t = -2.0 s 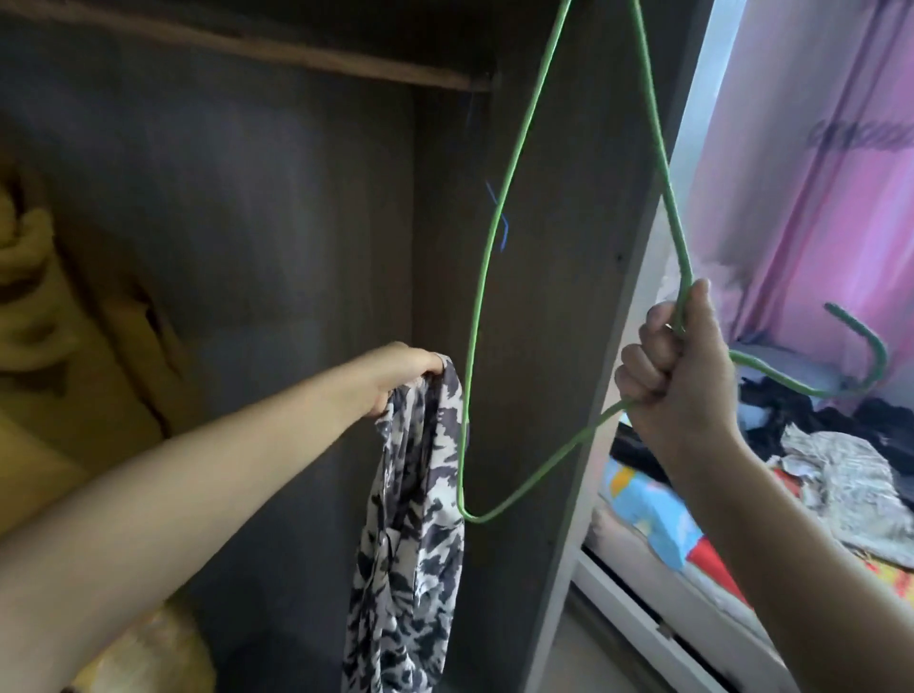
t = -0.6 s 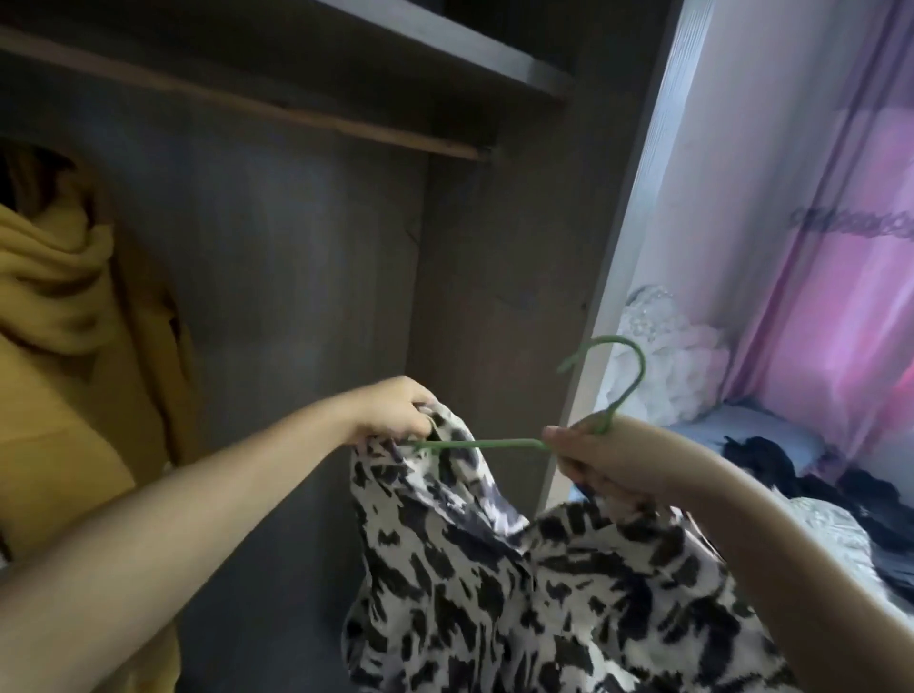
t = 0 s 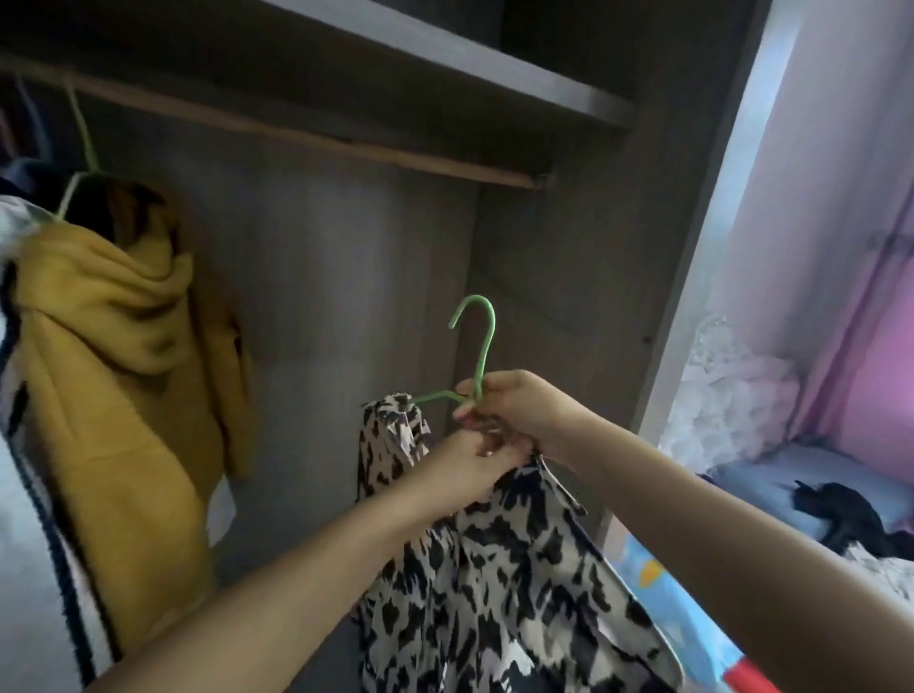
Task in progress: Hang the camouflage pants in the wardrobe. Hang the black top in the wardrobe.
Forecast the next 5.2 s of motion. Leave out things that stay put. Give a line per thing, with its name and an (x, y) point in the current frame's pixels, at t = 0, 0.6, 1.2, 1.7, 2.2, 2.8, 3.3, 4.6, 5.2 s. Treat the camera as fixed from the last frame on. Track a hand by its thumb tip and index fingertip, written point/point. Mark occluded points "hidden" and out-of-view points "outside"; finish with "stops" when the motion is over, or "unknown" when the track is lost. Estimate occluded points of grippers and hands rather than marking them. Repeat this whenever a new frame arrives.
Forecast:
black-and-white camouflage pants: (500, 579) (298, 410) (202, 390) (152, 388) stops
green wire hanger: (476, 393) (203, 191) (129, 158) (114, 182) stops
black and teal top: (715, 578) (715, 578) (715, 578) (715, 578) (715, 578) (715, 578) (715, 578) (715, 578) (696, 554)
left hand: (535, 437)/(539, 446) (222, 262)/(200, 238) (110, 243)/(105, 192) (302, 297)/(299, 272) (678, 660)/(667, 644) outside (774, 602)/(765, 601) (641, 512)/(636, 498) (644, 506)/(640, 504)
right hand: (467, 408)/(455, 403) (179, 204)/(196, 174) (108, 188)/(127, 210) (358, 300)/(369, 277) (720, 692)/outside outside (856, 682)/(854, 678) (692, 523)/(699, 518) (717, 510)/(718, 518)

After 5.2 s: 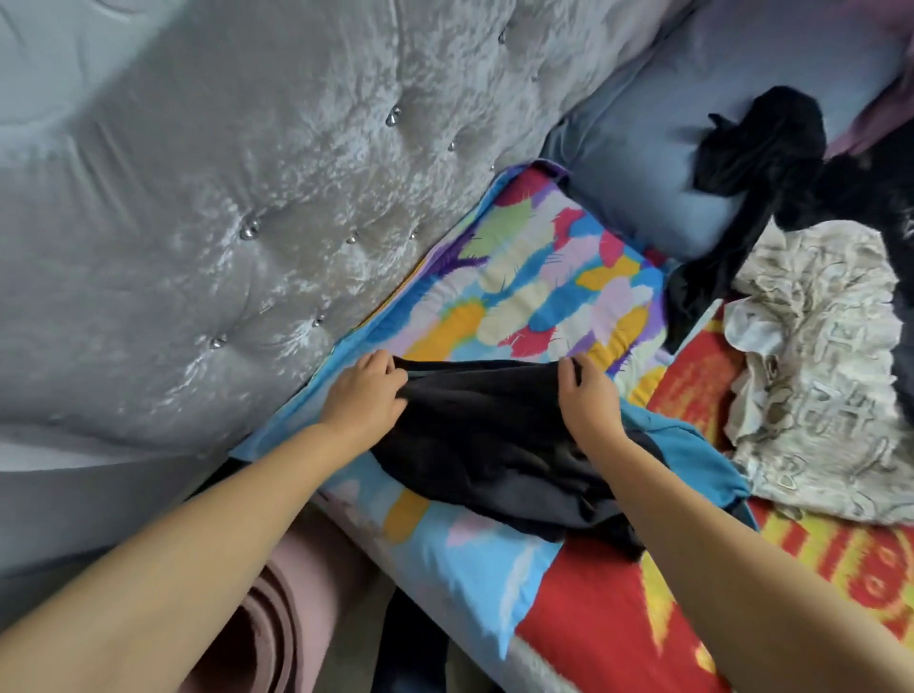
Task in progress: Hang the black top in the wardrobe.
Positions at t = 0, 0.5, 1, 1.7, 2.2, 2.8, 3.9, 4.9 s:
black and teal top: (514, 446) (795, 686) hidden hidden hidden hidden hidden hidden
left hand: (401, 393)/(394, 385) (555, 599)/(492, 599) unknown
right hand: (565, 358)/(563, 378) outside unknown

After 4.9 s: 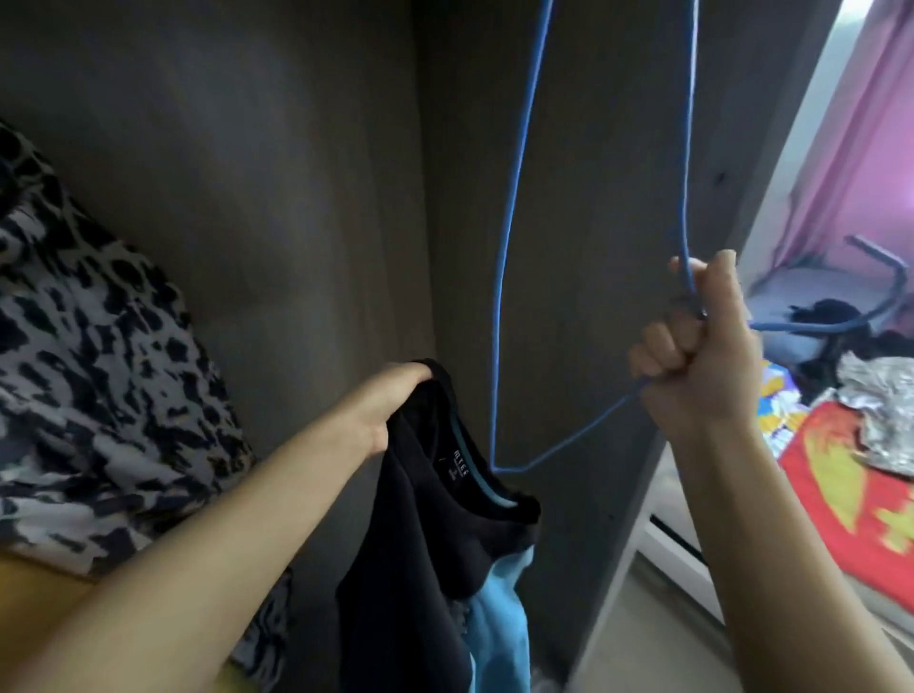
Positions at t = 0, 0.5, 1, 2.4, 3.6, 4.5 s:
black and teal top: (436, 557) (487, 568) (469, 541) (401, 480) (51, 354) (246, 611)
blue wire hanger: (628, 257) (732, 311) (552, 431) (392, 278) outside hidden
left hand: (431, 382)/(443, 395) (482, 374)/(492, 389) (439, 353)/(447, 360) (440, 336)/(463, 340) outside (596, 579)/(606, 542)
right hand: (710, 253)/(659, 272) (844, 314)/(780, 324) (586, 436)/(555, 439) (376, 262)/(345, 241) outside (710, 595)/(699, 578)

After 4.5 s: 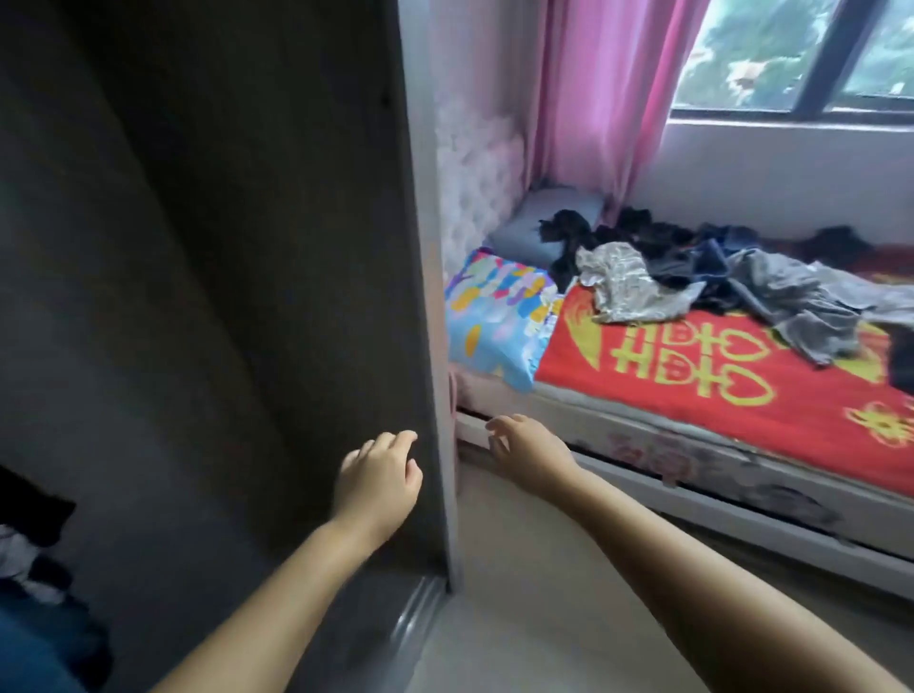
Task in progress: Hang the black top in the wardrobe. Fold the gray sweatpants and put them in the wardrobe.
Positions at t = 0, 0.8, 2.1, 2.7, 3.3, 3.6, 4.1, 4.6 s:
gray sweatpants: (793, 300) (793, 300) (793, 300) (793, 300) (821, 318) (825, 317) (837, 305) (838, 335)
left hand: (409, 455)/(414, 427) (886, 470)/(876, 450) (877, 341)/(868, 343) (845, 338)/(851, 318) (843, 343)/(833, 348) (846, 325)/(846, 336) (822, 275)/(831, 285) (828, 297)/(833, 295)
right hand: (491, 431)/(487, 426) outside outside (868, 402)/(865, 400) (870, 401)/(867, 400) (858, 346)/(839, 356) (873, 287)/(860, 290) (897, 316)/(883, 325)

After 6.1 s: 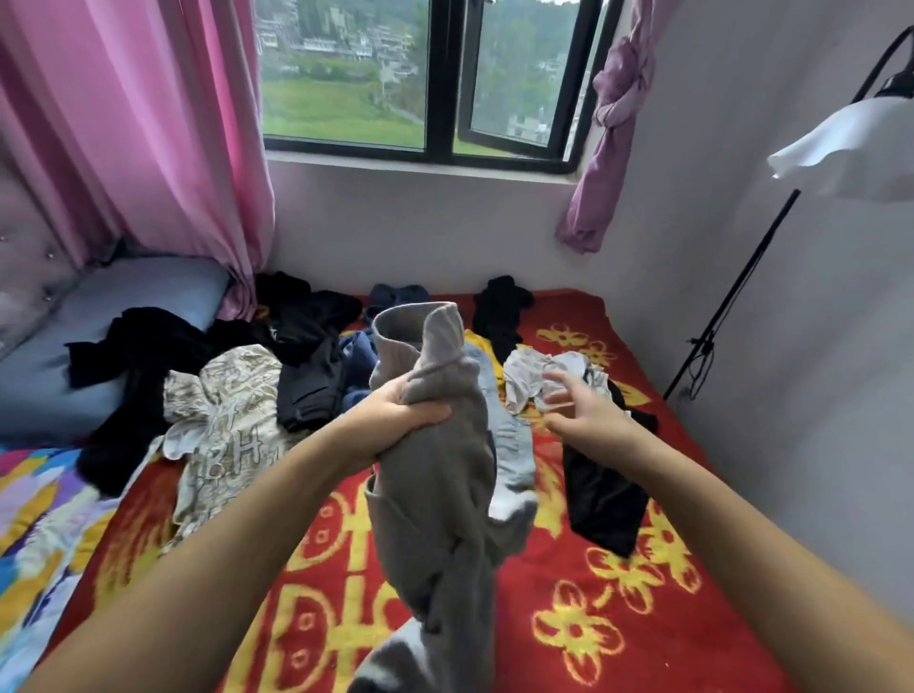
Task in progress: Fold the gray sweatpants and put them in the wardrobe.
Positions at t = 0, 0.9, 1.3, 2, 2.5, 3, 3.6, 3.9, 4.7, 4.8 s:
gray sweatpants: (436, 500) (470, 507) (405, 498) (312, 509) (249, 516) (390, 560) (414, 573) (409, 574) (466, 604) (466, 604)
left hand: (450, 413)/(457, 379) (389, 410)/(354, 420) (306, 356)/(262, 369) unknown
right hand: (547, 418)/(535, 381) (545, 367)/(596, 359) (534, 400)/(573, 378) unknown

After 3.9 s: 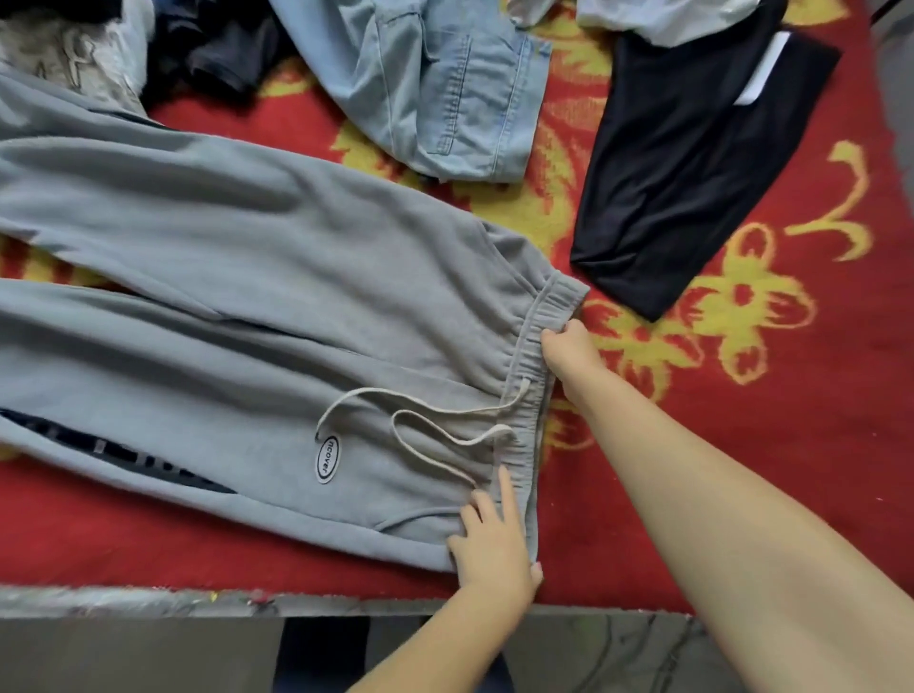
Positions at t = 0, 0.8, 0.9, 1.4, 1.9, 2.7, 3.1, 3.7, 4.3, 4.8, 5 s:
gray sweatpants: (257, 329) (343, 385) (343, 385) (287, 373) (255, 389) (232, 407) (275, 408) (159, 418) (214, 482) (318, 475) (328, 478)
left hand: (524, 546)/(495, 460) (260, 448)/(274, 438) (169, 463)/(187, 453) outside/(18, 473) outside (11, 392)/(32, 375) (50, 243)/(79, 234) outside (127, 484)/(156, 466) (434, 487)/(432, 480) (430, 568)/(434, 566)
right hand: (548, 330)/(550, 331) (447, 424)/(434, 406) (355, 466)/(344, 456) (269, 525)/(277, 503) (208, 599)/(222, 593) (233, 416)/(241, 412) (309, 249)/(308, 221) (242, 383)/(212, 356) (385, 413)/(358, 382) (636, 391)/(631, 370) (676, 547)/(661, 528)

